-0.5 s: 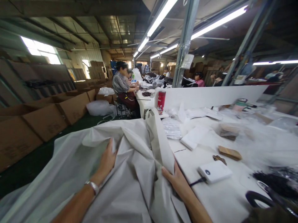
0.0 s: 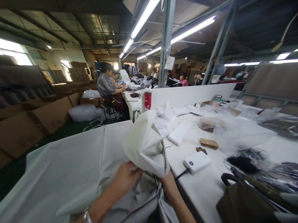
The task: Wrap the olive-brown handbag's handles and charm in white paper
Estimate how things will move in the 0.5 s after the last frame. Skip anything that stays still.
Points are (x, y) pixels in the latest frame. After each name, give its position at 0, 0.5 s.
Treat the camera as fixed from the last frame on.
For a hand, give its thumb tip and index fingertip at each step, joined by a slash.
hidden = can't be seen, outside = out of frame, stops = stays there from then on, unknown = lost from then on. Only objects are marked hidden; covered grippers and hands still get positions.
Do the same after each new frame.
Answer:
large white paper sheet: (142, 164) (183, 160)
left hand: (146, 168)/(147, 166) (139, 149)/(134, 141)
right hand: (154, 167)/(153, 158) (176, 169)/(175, 158)

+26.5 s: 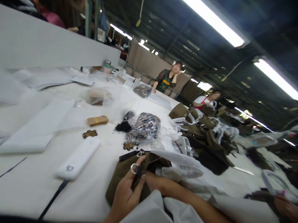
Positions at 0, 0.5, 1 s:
olive-brown handbag: (133, 177) (152, 172) (152, 172)
left hand: (141, 176)/(142, 160) (132, 171)/(128, 145) unknown

